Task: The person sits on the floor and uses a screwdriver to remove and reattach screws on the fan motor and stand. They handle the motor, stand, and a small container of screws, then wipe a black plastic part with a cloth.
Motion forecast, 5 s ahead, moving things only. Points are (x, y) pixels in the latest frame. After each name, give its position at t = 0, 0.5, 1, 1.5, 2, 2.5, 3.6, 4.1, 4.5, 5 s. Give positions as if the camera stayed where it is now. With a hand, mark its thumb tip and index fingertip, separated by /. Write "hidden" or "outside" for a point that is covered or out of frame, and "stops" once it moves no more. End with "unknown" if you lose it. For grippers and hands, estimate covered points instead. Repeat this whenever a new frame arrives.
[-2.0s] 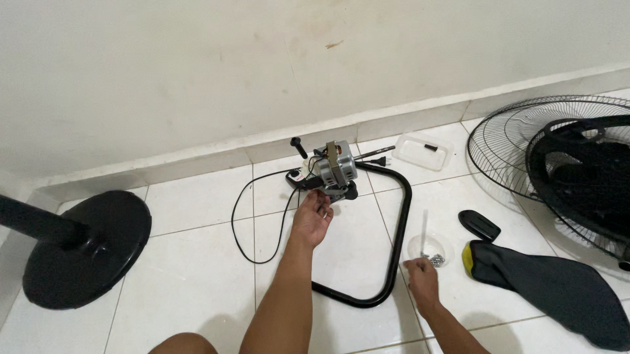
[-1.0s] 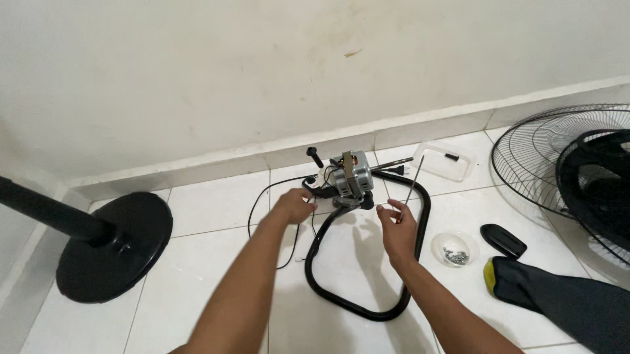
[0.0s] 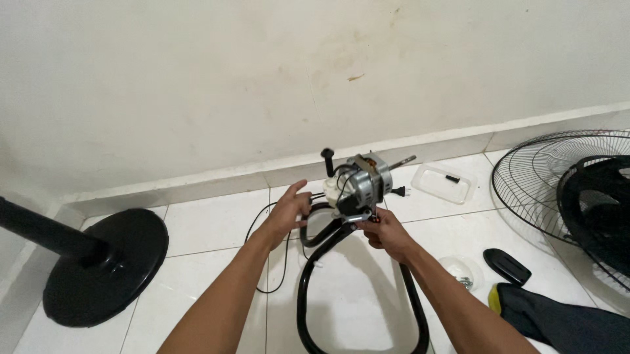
fan motor on black tubular stand: (356, 214) (348, 227) (346, 237) (351, 231) (339, 230) (326, 231) (324, 234) (329, 237) (337, 248) (342, 251)
orange-handled screwdriver: (374, 205) (365, 208) (361, 219) (366, 214) (357, 213) (433, 164) (330, 303) (337, 297) stops
left hand: (308, 205)/(306, 183) (334, 174)/(303, 168) (325, 189)/(313, 189) (326, 188)/(305, 184) (302, 193)/(283, 193) (282, 196)/(269, 202) (260, 236)/(276, 246) (274, 249)/(291, 254) (286, 267)/(305, 268) (292, 276)/(321, 284)
right hand: (358, 222)/(359, 222) (352, 220)/(357, 231) (343, 228)/(348, 240) (347, 225)/(353, 227) (349, 231)/(361, 218) (408, 174)/(423, 192) (341, 301)/(338, 282) (336, 268)/(333, 264) (346, 279)/(346, 276) (339, 282)/(336, 277)

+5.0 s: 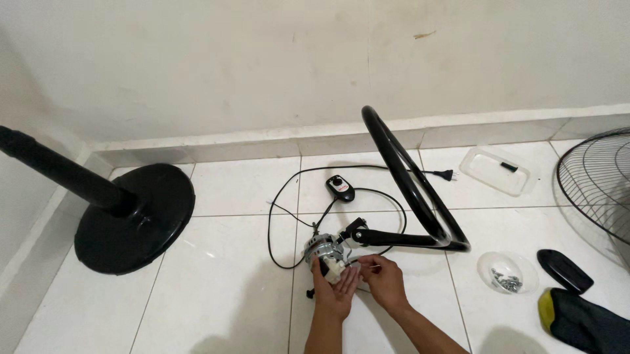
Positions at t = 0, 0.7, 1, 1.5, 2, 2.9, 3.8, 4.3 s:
left hand: (312, 257)/(340, 267) (340, 285)/(328, 258) (344, 283)/(336, 261) (346, 272)/(340, 258) (344, 269)/(337, 257) stops
right hand: (363, 270)/(360, 263) (351, 280)/(348, 258) (351, 285)/(344, 267) (355, 282)/(346, 267) (355, 288)/(342, 266) (345, 262)/(346, 255) (347, 260)/(346, 257) (350, 258)/(346, 257)

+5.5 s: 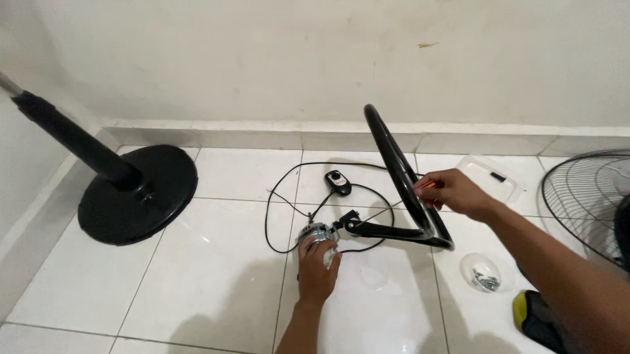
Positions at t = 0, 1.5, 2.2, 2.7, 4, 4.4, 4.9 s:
fan motor on black tubular stand: (362, 228) (359, 226) (360, 227) (360, 227) (360, 247) (357, 241) (357, 239)
orange-handled screwdriver: (402, 202) (371, 223) (371, 222) (394, 209) (417, 297) (355, 263) (468, 173)
left hand: (339, 253)/(335, 245) (338, 253)/(334, 244) (337, 253)/(334, 245) (336, 253)/(333, 246) (325, 256)/(313, 236) (320, 250)/(314, 234) (325, 248)/(297, 230)
right hand: (421, 193)/(418, 194) (384, 207)/(389, 215) (382, 207)/(388, 217) (412, 201)/(410, 210) (398, 286)/(402, 288) (368, 284)/(360, 265) (519, 175)/(507, 175)

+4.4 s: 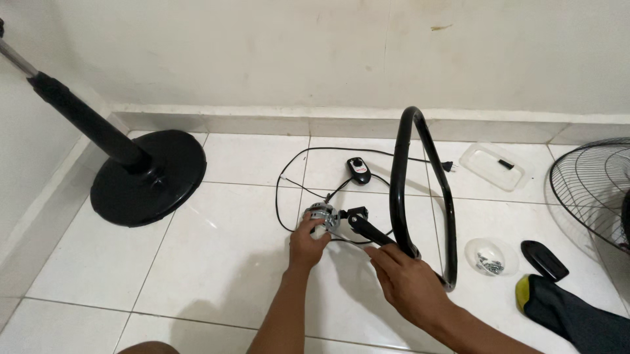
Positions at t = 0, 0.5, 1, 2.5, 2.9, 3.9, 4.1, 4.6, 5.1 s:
fan motor on black tubular stand: (364, 227) (364, 226) (360, 218) (350, 219) (349, 219) (353, 218) (353, 217) (356, 215) (358, 215)
orange-handled screwdriver: (362, 247) (479, 159) (398, 219) (344, 223) (350, 225) (374, 217) (407, 202) (364, 226) (360, 228)
left hand: (328, 235)/(322, 220) (333, 233)/(305, 216) (330, 209)/(317, 187) (321, 214)/(322, 199) stops
right hand: (374, 267)/(367, 249) (531, 162)/(519, 162) (407, 227)/(404, 217) (347, 242)/(345, 229) (353, 230)/(353, 223) (378, 221)/(376, 215) (413, 207)/(410, 205) (368, 233)/(366, 224) (365, 237)/(364, 230)

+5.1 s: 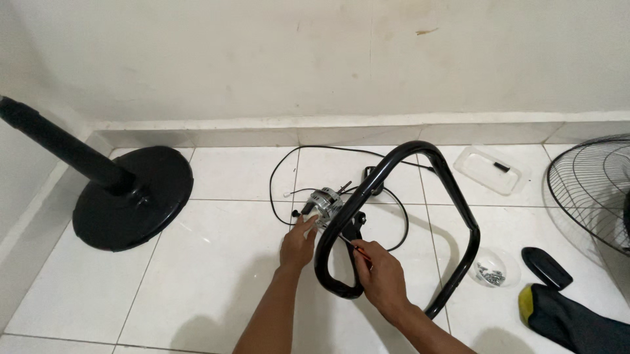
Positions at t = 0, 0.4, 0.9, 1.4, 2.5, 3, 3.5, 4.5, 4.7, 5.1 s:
right hand: (357, 254)/(356, 247) (349, 261)/(347, 251) (349, 258)/(348, 248) (350, 258)/(348, 250) (355, 249)/(355, 250) (356, 242)/(359, 250) (356, 238)/(356, 247) (356, 243)/(350, 246) (354, 239)/(352, 241) (368, 247)/(369, 245)

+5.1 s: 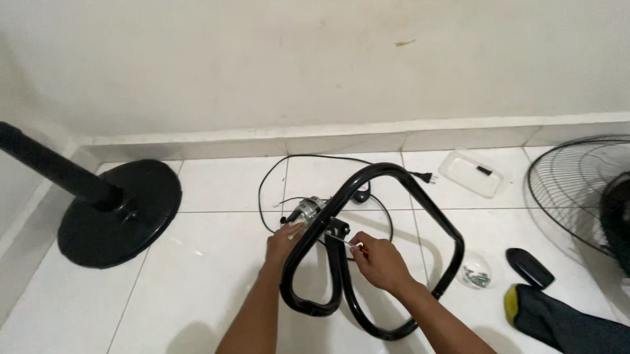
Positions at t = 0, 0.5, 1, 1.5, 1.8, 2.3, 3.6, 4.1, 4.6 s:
fan motor on black tubular stand: (335, 236) (386, 277) (386, 277) (386, 277) (386, 277) (347, 233) (330, 223) (325, 225) (325, 225)
orange-handled screwdriver: (349, 244) (551, 231) (541, 268) (553, 279) (563, 290) (563, 290) (563, 290) (563, 290) hidden
left hand: (300, 230)/(301, 221) (348, 154)/(344, 141) (436, 231)/(448, 197) (497, 243)/(499, 221) (329, 168)/(314, 184) (341, 215)/(346, 224) (334, 233)/(330, 221) (261, 225)/(265, 203) (266, 194)/(256, 183)
right hand: (355, 249)/(357, 248) (544, 223)/(530, 236) (527, 277)/(524, 274) (526, 259)/(548, 252) (463, 156)/(481, 142) (369, 159)/(381, 156) (367, 337)/(369, 333) (371, 238)/(369, 236) (454, 209)/(451, 196)

